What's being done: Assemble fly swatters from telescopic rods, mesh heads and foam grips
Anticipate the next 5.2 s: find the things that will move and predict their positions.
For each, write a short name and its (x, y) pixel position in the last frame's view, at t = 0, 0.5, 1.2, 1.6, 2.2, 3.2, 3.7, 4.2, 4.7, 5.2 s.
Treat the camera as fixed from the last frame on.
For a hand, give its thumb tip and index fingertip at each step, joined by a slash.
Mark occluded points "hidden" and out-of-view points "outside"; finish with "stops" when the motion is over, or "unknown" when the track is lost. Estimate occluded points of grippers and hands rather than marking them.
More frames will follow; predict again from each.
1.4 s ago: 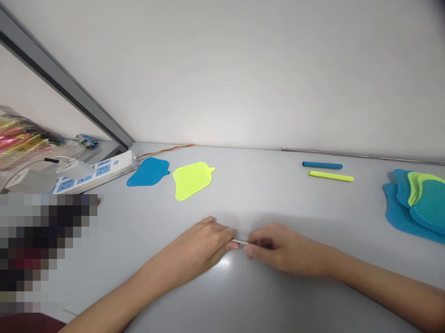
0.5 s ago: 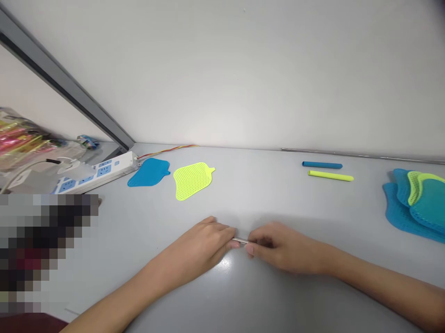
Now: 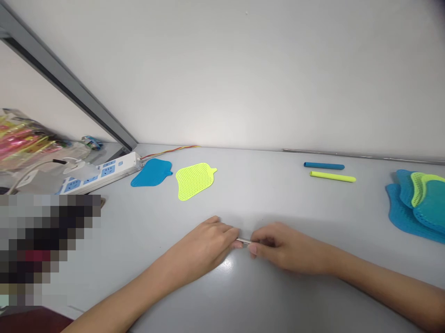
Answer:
telescopic metal rod: (245, 241) (246, 241) (247, 244) (245, 241) (244, 238) (248, 236) (248, 240) outside (332, 308) (339, 320)
left hand: (239, 243)/(229, 254) (239, 243)/(230, 253) (245, 247)/(233, 258) (247, 246)/(234, 257) (235, 239)/(230, 251) (243, 240)/(247, 253) (242, 240)/(242, 256) (260, 285)/(257, 302) (243, 278)/(243, 291) (247, 287)/(246, 304)
right hand: (253, 247)/(265, 263) (255, 247)/(265, 262) (255, 250)/(262, 264) (253, 247)/(258, 261) (254, 244)/(256, 259) (251, 239)/(251, 255) (253, 246)/(254, 255) (281, 299)/(284, 291) (343, 311)/(340, 313) (349, 318)/(347, 326)

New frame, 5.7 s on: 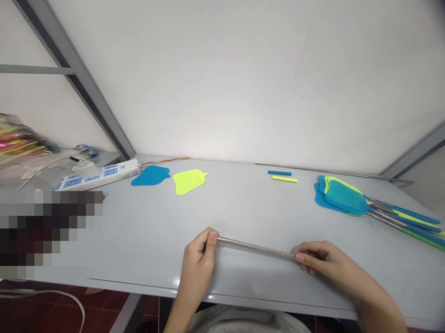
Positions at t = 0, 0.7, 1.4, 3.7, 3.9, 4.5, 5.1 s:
telescopic metal rod: (271, 251) (271, 247) (273, 248) (281, 256) (279, 256) (274, 254) (290, 250)
left hand: (215, 233)/(215, 250) (221, 238)/(215, 254) (224, 239)/(222, 254) (242, 258)/(240, 274) (242, 257)/(240, 274) (241, 254)/(238, 273) (248, 259)/(240, 279)
right hand: (298, 254)/(297, 266) (316, 254)/(321, 267) (317, 236)/(310, 244) (312, 229)/(332, 254) (304, 229)/(324, 256) (302, 229)/(307, 248) (342, 224)/(347, 235)

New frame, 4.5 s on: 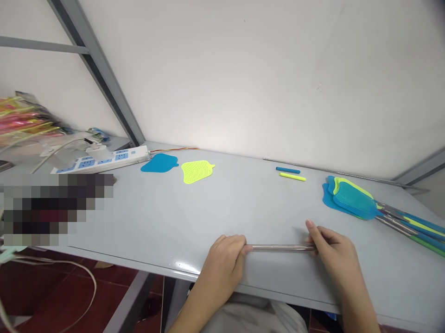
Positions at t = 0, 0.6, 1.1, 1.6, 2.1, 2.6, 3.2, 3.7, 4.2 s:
telescopic metal rod: (278, 248) (295, 246) (320, 266) (313, 270) (284, 257) (282, 258) (289, 249) (299, 249) (293, 249)
left hand: (246, 245)/(242, 262) (252, 250)/(244, 268) (267, 272)/(266, 284) (264, 275)/(265, 286) (264, 271)/(263, 284) (261, 268)/(260, 280) (267, 266)/(259, 279) (264, 262)/(258, 279) (257, 256)/(252, 274)
right hand: (308, 227)/(311, 246) (350, 225)/(355, 237) (412, 264)/(426, 286) unknown

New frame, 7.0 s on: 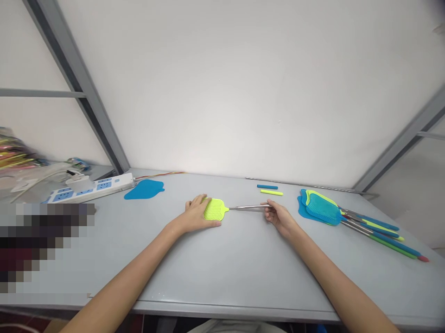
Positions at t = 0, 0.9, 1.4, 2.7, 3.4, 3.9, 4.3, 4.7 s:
telescopic metal rod: (250, 207) (257, 208) (267, 216) (268, 208) (265, 208) (269, 216) (272, 222) (271, 223)
neon yellow mesh swatter head: (211, 210) (218, 222) (226, 236) (223, 218) (220, 214) (226, 220) (231, 226) (231, 230)
left hand: (219, 223)/(214, 201) (230, 234)/(227, 207) (238, 249)/(235, 217) (222, 204)/(226, 205) (221, 204)/(228, 204) (228, 209)/(235, 208) (236, 216)/(241, 214) (234, 216)/(240, 216)
right hand: (268, 200)/(263, 203) (278, 196)/(273, 203) (285, 200)/(282, 208) (290, 197)/(285, 203) (282, 199)/(279, 203) (284, 205)/(290, 209) (287, 208)/(293, 216) (288, 211)/(294, 219)

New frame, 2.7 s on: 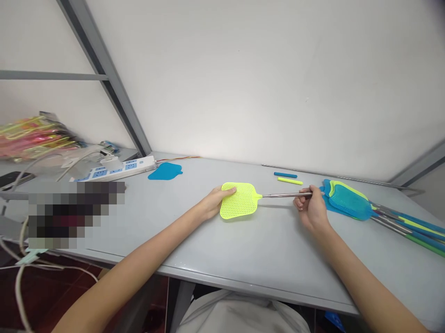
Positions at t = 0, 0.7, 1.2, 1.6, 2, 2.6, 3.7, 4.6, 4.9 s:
telescopic metal rod: (285, 195) (281, 195) (286, 203) (288, 209) (287, 211) (287, 212) (290, 215) (300, 204) (298, 204)
neon yellow mesh swatter head: (238, 201) (235, 197) (241, 203) (246, 209) (245, 213) (246, 212) (244, 214) (253, 208) (253, 206)
left hand: (237, 188)/(241, 189) (236, 187)/(243, 188) (244, 192)/(250, 193) (252, 200)/(257, 198) (250, 200)/(255, 200) (250, 200)/(255, 201) (250, 203)/(252, 203) (258, 206)/(263, 201) (258, 205)/(262, 201)
right hand: (311, 186)/(304, 191) (302, 187)/(297, 191) (303, 193)/(310, 197) (305, 197)/(313, 205) (306, 200)/(313, 209) (306, 204)/(312, 212) (311, 202)/(314, 213) (330, 189)/(329, 201) (326, 190)/(328, 201)

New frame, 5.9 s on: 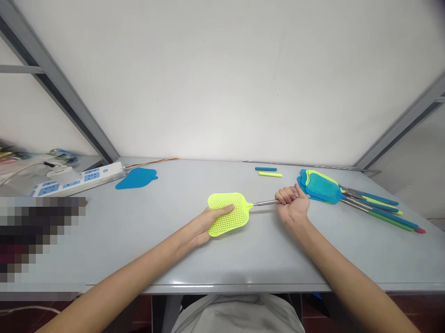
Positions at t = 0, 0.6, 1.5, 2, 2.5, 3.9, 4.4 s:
telescopic metal rod: (273, 202) (273, 205) (274, 203) (264, 191) (249, 201) (244, 209) (246, 209)
neon yellow mesh swatter head: (229, 213) (227, 213) (230, 210) (216, 198) (197, 193) (194, 204) (191, 205)
neon yellow foam grip: (270, 174) (270, 174) (270, 174) (270, 174) (270, 174) (269, 187) (270, 184)
left hand: (235, 206)/(238, 205) (234, 208)/(236, 202) (237, 207)/(238, 199) (223, 194)/(225, 187) (206, 190)/(210, 186) (197, 201)/(187, 190) (227, 209)/(229, 203)
right hand: (294, 184)/(297, 197) (293, 188)/(296, 200) (291, 187)/(297, 198) (281, 178)/(282, 182) (275, 180)/(274, 172) (270, 188)/(267, 185) (271, 185)/(269, 183)

